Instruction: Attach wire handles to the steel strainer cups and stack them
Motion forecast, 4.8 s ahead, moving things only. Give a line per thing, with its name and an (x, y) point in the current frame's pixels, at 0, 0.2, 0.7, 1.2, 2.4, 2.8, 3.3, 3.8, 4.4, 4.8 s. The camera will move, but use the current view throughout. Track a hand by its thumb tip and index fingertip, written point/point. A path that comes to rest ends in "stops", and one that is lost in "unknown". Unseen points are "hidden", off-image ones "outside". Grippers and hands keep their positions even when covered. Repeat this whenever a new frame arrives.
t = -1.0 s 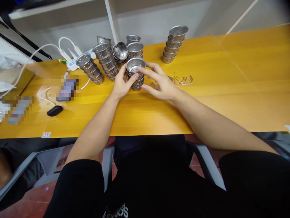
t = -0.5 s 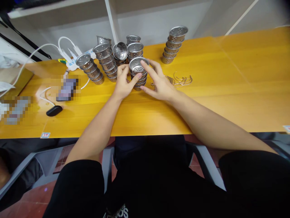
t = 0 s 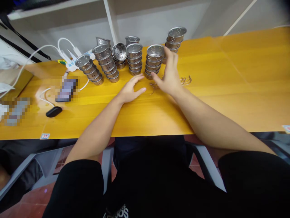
stack of steel strainer cups: (154, 62) (156, 59) (155, 55) (155, 55) (155, 55) (155, 55) (155, 55) (155, 55) (162, 52) (167, 51)
stack of steel strainer cups: (135, 59) (135, 59) (135, 59) hidden (139, 58) (139, 58) (139, 55) (142, 52) (148, 48) (155, 43)
left hand: (144, 90)/(144, 77) (142, 88)/(142, 77) (136, 83)/(130, 67) unknown
right hand: (149, 74)/(157, 45) (150, 72)/(150, 64) (145, 76)/(147, 74) (142, 82)/(142, 78) (172, 50)/(178, 42) (161, 51)/(159, 46) (127, 78)/(121, 64) unknown

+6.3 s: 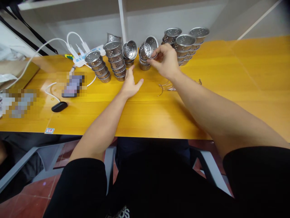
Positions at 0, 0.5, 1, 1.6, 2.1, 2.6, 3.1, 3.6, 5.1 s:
perforated steel strainer cup: (152, 44) (147, 74) (144, 77) (146, 80) (146, 80) (146, 79) (145, 79) (142, 75) (151, 76)
perforated steel strainer cup: (145, 52) (141, 81) (138, 83) (138, 82) (138, 82) (137, 82) (137, 82) (138, 88) (140, 82)
left hand: (143, 81)/(136, 64) (153, 86)/(147, 66) (149, 86)/(146, 74) (150, 93)/(147, 73) (150, 95)/(148, 73) (150, 94)/(148, 73) (149, 93)/(147, 71) (140, 73)/(140, 76) (141, 65)/(140, 72)
right hand: (143, 62)/(148, 57) (145, 87)/(150, 83) (144, 94)/(141, 82) (149, 90)/(153, 84) (151, 91)/(154, 82) (151, 89)/(153, 84) (151, 88)/(154, 83) (154, 90)/(159, 85) (145, 85)/(141, 77)

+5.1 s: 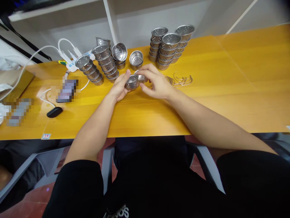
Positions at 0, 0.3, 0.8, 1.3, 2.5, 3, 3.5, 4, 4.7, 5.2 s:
perforated steel strainer cup: (141, 77) hidden hidden hidden (142, 75) (139, 79) (135, 81) (137, 83) (136, 80) (137, 80)
perforated steel strainer cup: (132, 83) (134, 78) (135, 77) (137, 75) (131, 72) (132, 71) (135, 74) (136, 76) (136, 72) (137, 72)
left hand: (130, 66)/(132, 73) (140, 88)/(132, 73) (140, 89)/(136, 68) (144, 83)/(139, 68) (138, 74)/(131, 70) (139, 77)/(130, 68) (137, 83)/(133, 71) (139, 84)/(135, 72) (135, 83)/(129, 68) (137, 83)/(131, 69)
right hand: (137, 86)/(133, 78) (135, 88)/(131, 82) (135, 87)/(135, 84) (133, 87)/(135, 77) (149, 88)/(154, 83) (141, 87)/(137, 78) (139, 85)/(136, 73) (139, 82)/(138, 79) (144, 64)/(139, 65) (139, 42)/(141, 59)

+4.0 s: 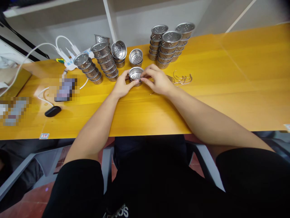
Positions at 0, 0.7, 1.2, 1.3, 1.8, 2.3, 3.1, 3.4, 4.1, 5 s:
perforated steel strainer cup: (136, 56) (136, 56) (139, 55) (138, 53) (135, 68) (137, 75) (139, 75) (138, 76) (130, 64) (135, 67)
left hand: (138, 83)/(135, 71) (134, 82)/(128, 67) (137, 82)/(130, 68) (137, 82)/(130, 67) (142, 80)/(131, 58) (145, 86)/(139, 66) (146, 88)/(143, 66) (144, 88)/(141, 66) (133, 72)/(126, 59) (137, 77)/(132, 65)
right hand: (139, 80)/(138, 78) (144, 63)/(139, 64) (139, 40)/(141, 57) (141, 39)/(141, 56) (144, 61)/(132, 71) (141, 83)/(138, 80) (142, 87)/(142, 81) (144, 86)/(144, 81) (144, 82)/(143, 71) (140, 84)/(137, 64)

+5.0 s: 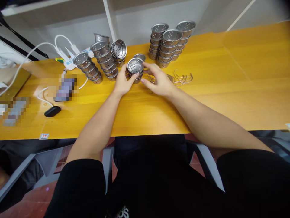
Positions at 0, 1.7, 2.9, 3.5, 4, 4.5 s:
perforated steel strainer cup: (136, 80) (134, 79) (140, 67) stops
perforated steel strainer cup: (136, 76) (134, 75) (139, 64) stops
perforated steel strainer cup: (135, 67) (134, 68) (138, 58) stops
perforated steel strainer cup: (140, 58) (142, 59) (142, 78) (138, 75) (137, 76) (132, 72)
left hand: (137, 76)/(132, 64) (137, 79)/(130, 66) (144, 91)/(143, 71) (136, 76)/(138, 72) (137, 78)/(139, 73) (133, 73)/(131, 71)
right hand: (140, 83)/(137, 63) (134, 70)/(142, 71) (138, 88)/(139, 87) (142, 88)/(141, 83) (141, 88)/(143, 84) (144, 80)/(146, 78)

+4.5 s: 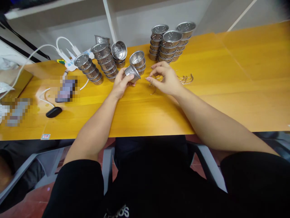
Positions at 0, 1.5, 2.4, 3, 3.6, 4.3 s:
perforated steel strainer cup: (140, 70) (140, 70) (140, 70) (140, 80) (138, 84) (138, 85)
perforated steel strainer cup: (139, 65) (139, 65) (139, 65) (140, 76) (137, 80) (138, 80)
perforated steel strainer cup: (137, 59) (137, 59) (137, 59) (139, 72) (136, 75) (138, 75)
perforated steel strainer cup: (132, 73) (128, 68) (129, 64) (136, 64) (136, 67) (138, 67)
left hand: (133, 74)/(131, 72) (117, 62)/(126, 63) (126, 67)/(124, 61) (136, 76)/(131, 62) (142, 79)/(135, 64) (144, 81)/(138, 66)
right hand: (144, 81)/(147, 79) (142, 83)/(142, 60) (141, 86)/(138, 64) (142, 83)/(140, 55) (138, 82)/(134, 65) (137, 80)/(133, 68)

